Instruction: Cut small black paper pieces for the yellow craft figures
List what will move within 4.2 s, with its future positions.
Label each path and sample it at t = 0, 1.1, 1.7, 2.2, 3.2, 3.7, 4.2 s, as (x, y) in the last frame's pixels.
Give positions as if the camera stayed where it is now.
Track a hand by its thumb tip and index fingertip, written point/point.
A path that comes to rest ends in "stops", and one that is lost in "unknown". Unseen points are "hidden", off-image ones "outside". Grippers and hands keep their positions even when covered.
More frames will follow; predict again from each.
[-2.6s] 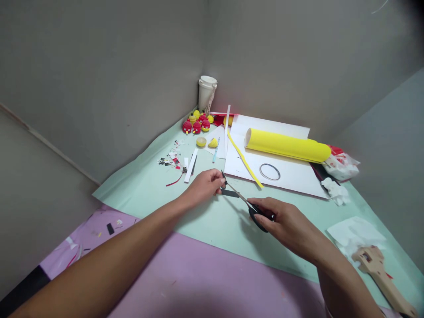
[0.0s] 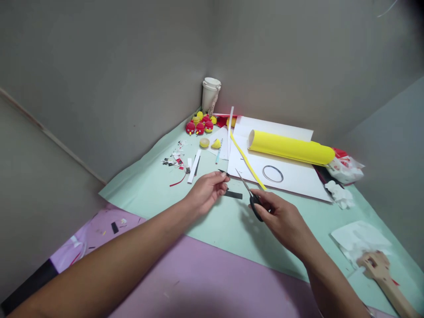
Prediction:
black-handled scissors: (252, 196) (240, 203) stops
small black paper piece: (224, 173) (243, 194) (242, 194) (242, 196) (200, 135) (203, 133) (203, 135)
left hand: (228, 177)/(226, 177) (248, 202)/(244, 200) (240, 196)/(238, 198) (240, 201)/(238, 202) (198, 137)/(199, 139) (202, 133)/(202, 134) (201, 135)/(201, 137)
right hand: (256, 207)/(249, 193) (250, 197)/(249, 204) (249, 198)/(251, 206) (247, 199)/(247, 206) (245, 198)/(243, 203) stops

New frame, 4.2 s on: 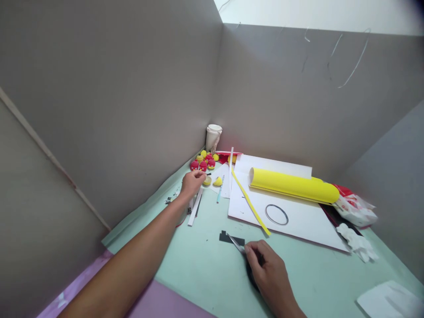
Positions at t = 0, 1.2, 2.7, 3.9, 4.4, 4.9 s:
small black paper piece: (209, 175) (216, 175) (206, 176) (213, 188) stops
yellow craft figure: (218, 182) (218, 182) (210, 191) (213, 194) stops
left hand: (206, 176)/(207, 177) (212, 176)/(213, 177) (204, 178)/(205, 179) (210, 189)/(210, 190) stops
right hand: (248, 249)/(246, 256) (251, 248)/(248, 252) (211, 197)/(208, 186) (259, 230)/(256, 230) stops

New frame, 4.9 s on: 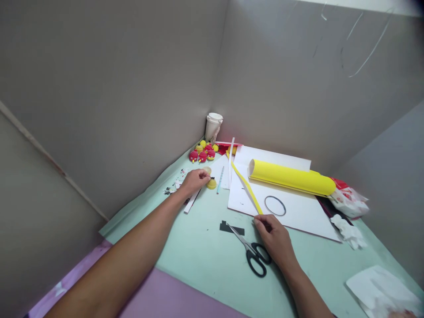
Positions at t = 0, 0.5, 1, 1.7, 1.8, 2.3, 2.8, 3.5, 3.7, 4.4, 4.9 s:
black-handled scissors: (249, 248) (249, 248) (252, 251) (261, 260) (260, 262) (255, 270) (252, 276) (252, 284) stops
small black paper piece: (213, 178) (217, 175) (236, 215) (225, 234) (223, 237) (222, 241) (219, 250) (218, 256) (219, 257) stops
left hand: (210, 179)/(209, 180) (215, 176)/(215, 178) (233, 217)/(232, 219) (219, 233)/(220, 235) (217, 234)/(219, 237) (214, 239)/(218, 241) (212, 245)/(216, 249) (211, 250)/(216, 255) stops
right hand: (258, 220)/(255, 221) (257, 220)/(255, 220) (261, 256)/(255, 244) (268, 271)/(258, 252) (268, 276)/(255, 257) (266, 285)/(251, 266) (266, 293)/(249, 272) (268, 300)/(248, 280) (267, 300)/(248, 280) (268, 304)/(248, 279) (268, 305)/(248, 284)

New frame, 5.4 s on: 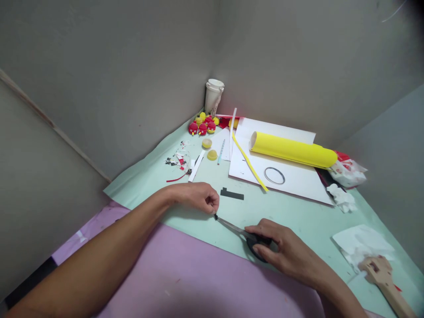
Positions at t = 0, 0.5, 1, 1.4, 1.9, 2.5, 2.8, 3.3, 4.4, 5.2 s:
black-handled scissors: (246, 234) (246, 234) (246, 233) (247, 231) (249, 231) (254, 227) (253, 229) (253, 229) (256, 222) (257, 221)
small black paper piece: (216, 216) (216, 217) (216, 216) (217, 215) (218, 213) (219, 210) (221, 210) (223, 208) (228, 194) (230, 192)
left hand: (209, 212)/(213, 216) (209, 212)/(213, 216) (210, 212)/(213, 216) (210, 210)/(215, 214) (211, 210)/(215, 213) (211, 207)/(215, 210) (215, 207)/(217, 209) (219, 204)/(220, 206) (224, 194)/(224, 196) (225, 192)/(228, 192)
right hand: (259, 249)/(243, 234) (259, 249)/(243, 236) (260, 247)/(243, 234) (260, 245)/(245, 233) (261, 243)/(245, 229) (264, 239)/(251, 224) (263, 241)/(248, 226) (264, 240)/(249, 227) (263, 233)/(252, 221) (265, 231)/(254, 219)

